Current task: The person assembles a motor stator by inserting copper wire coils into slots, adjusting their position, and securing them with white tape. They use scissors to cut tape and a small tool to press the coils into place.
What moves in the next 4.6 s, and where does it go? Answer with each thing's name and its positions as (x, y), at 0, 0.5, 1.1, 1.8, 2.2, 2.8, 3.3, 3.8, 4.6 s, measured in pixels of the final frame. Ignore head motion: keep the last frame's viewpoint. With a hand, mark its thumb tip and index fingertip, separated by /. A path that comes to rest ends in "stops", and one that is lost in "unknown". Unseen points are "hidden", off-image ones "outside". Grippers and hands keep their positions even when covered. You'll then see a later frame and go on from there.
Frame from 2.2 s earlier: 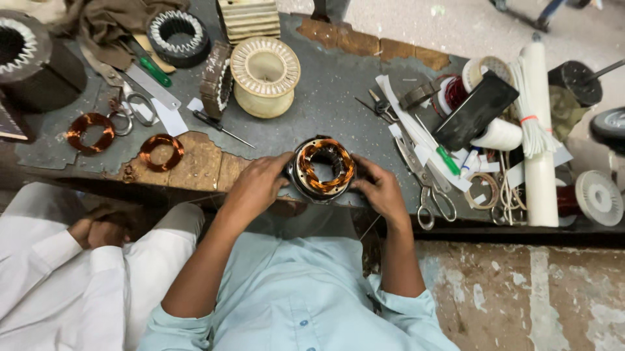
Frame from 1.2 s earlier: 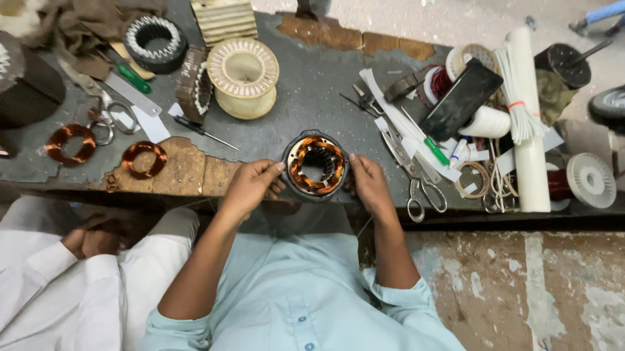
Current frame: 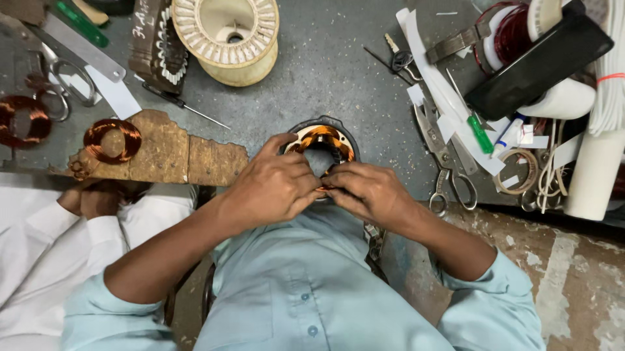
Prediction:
left hand: (319, 197)/(313, 185) (303, 192)/(311, 186) (329, 216)/(329, 174) (324, 191)/(317, 187) (320, 193)/(320, 187) (311, 204)/(302, 177) (296, 171)/(281, 132) (318, 197)/(312, 182) (308, 192)/(318, 180)
right hand: (331, 197)/(327, 180) (331, 196)/(329, 180) (344, 191)/(340, 172) (340, 192)/(345, 180) (336, 192)/(339, 177) (355, 188)/(349, 172) (351, 207)/(354, 189) (331, 194)/(329, 176) (328, 195)/(333, 178)

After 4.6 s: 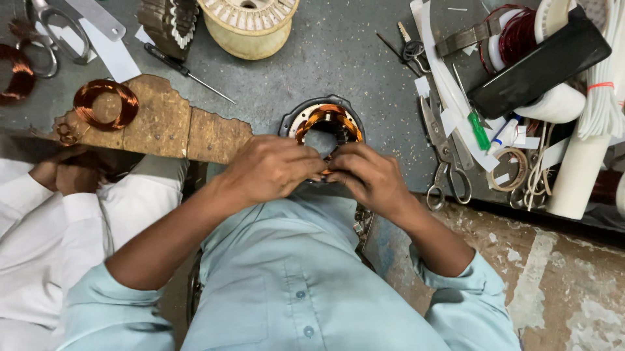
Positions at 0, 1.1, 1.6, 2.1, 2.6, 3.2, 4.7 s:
motor stator with copper coils in a dark housing: (321, 137) (334, 128) (342, 127) (326, 136) (325, 137) (332, 129) (319, 138)
left hand: (311, 175)/(322, 164) (338, 162)/(333, 153) (347, 158)/(333, 150) (313, 171)/(325, 160) (314, 173)/(322, 159) (330, 173)/(283, 116) (303, 171)/(316, 154)
right hand: (330, 180)/(337, 163) (349, 162)/(358, 156) (355, 156)/(355, 138) (342, 171)/(340, 155) (344, 171)/(339, 158) (377, 158)/(370, 140) (328, 178)/(332, 157)

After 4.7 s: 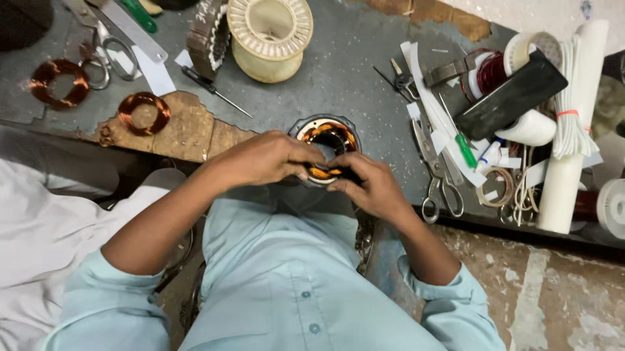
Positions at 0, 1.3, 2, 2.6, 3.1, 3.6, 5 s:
left hand: (309, 178)/(322, 163) (338, 171)/(329, 167) (312, 182)/(326, 170) (312, 201)/(274, 152) (315, 186)/(319, 160) (319, 182)/(320, 167) (301, 167)/(312, 151)
right hand: (331, 186)/(336, 168) (346, 175)/(348, 161) (344, 190)/(341, 168) (374, 175)/(371, 156) (337, 195)/(342, 166) (332, 181)/(331, 169) (334, 184)/(335, 170)

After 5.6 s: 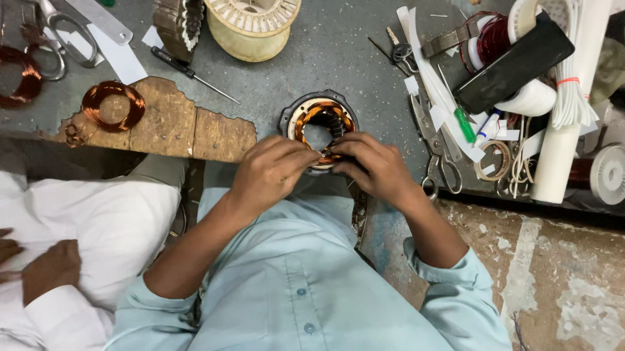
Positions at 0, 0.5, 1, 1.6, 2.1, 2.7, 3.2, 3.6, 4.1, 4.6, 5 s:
left hand: (308, 162)/(316, 153) (335, 178)/(330, 144) (343, 187)/(328, 148) (339, 157)/(332, 154) (331, 173)/(329, 161) (316, 160)/(319, 137) (310, 123)/(306, 100) (302, 133)/(307, 112) (310, 117)/(313, 103) (301, 119)/(300, 106) (312, 112)/(305, 98)
right hand: (338, 169)/(340, 150) (352, 158)/(345, 142) (353, 159)/(344, 142) (352, 157)/(360, 140) (349, 163)/(349, 146) (363, 161)/(361, 144) (344, 124)/(346, 104) (328, 124)/(320, 98) (321, 120)/(317, 100) (319, 114)/(315, 97) (325, 112)/(325, 99)

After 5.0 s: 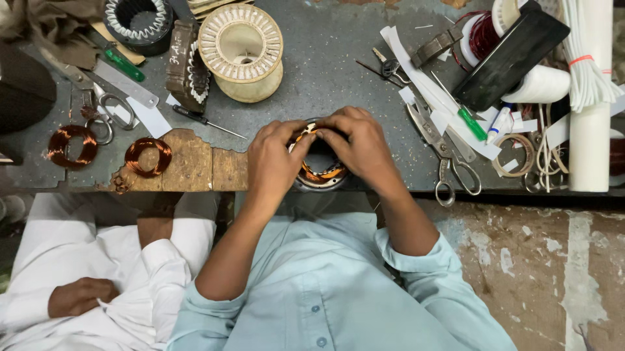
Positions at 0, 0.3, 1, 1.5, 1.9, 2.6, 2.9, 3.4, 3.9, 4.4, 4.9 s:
motor stator with copper coils in a dark housing: (316, 155) (318, 155) (320, 154) (320, 155) (319, 132) (318, 160) (321, 158) (319, 156) (316, 154) stops
left hand: (310, 136)/(302, 125) (306, 132)/(305, 126) (320, 139)/(332, 126) (314, 146)/(329, 131) (293, 109)/(294, 76) (328, 137)/(324, 133) (322, 136)/(321, 129) (271, 96)/(271, 62) (337, 199)/(326, 161) (320, 192)/(317, 173) (308, 193)/(315, 178)
right hand: (323, 135)/(321, 123) (325, 134)/(323, 122) (337, 152)/(342, 135) (338, 154)/(344, 140) (384, 127)/(387, 109) (333, 155)/(339, 139) (334, 153)/(340, 137) (375, 113)/(373, 96) (370, 144)/(371, 138) (331, 184)/(328, 170) (334, 188)/(329, 176)

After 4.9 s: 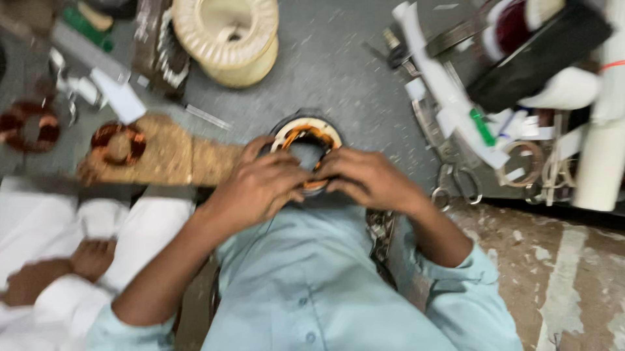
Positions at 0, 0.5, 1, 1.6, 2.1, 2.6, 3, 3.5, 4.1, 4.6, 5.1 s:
long white insulation paper strip: (439, 92) (439, 92) (439, 92) (439, 92) (439, 92) (439, 92) (439, 92) (439, 92) (439, 92) (454, 100) (392, 214)
left hand: (298, 193)/(306, 178) (277, 171)/(286, 151) (296, 139)/(300, 117) (292, 151)/(285, 132) (265, 146)/(263, 132) (276, 171)/(282, 153) (278, 169)/(289, 166) (279, 156)/(271, 150) (313, 200)/(312, 156) (334, 206)/(332, 182) (357, 212)/(352, 182)
right hand: (326, 189)/(322, 176) (349, 170)/(342, 159) (335, 132)/(338, 117) (304, 142)/(297, 124) (298, 138)/(296, 126) (308, 174)/(313, 154) (302, 187)/(306, 175) (299, 190)/(304, 176) (417, 174)/(419, 154) (512, 159)/(522, 152) (411, 295)/(411, 289)

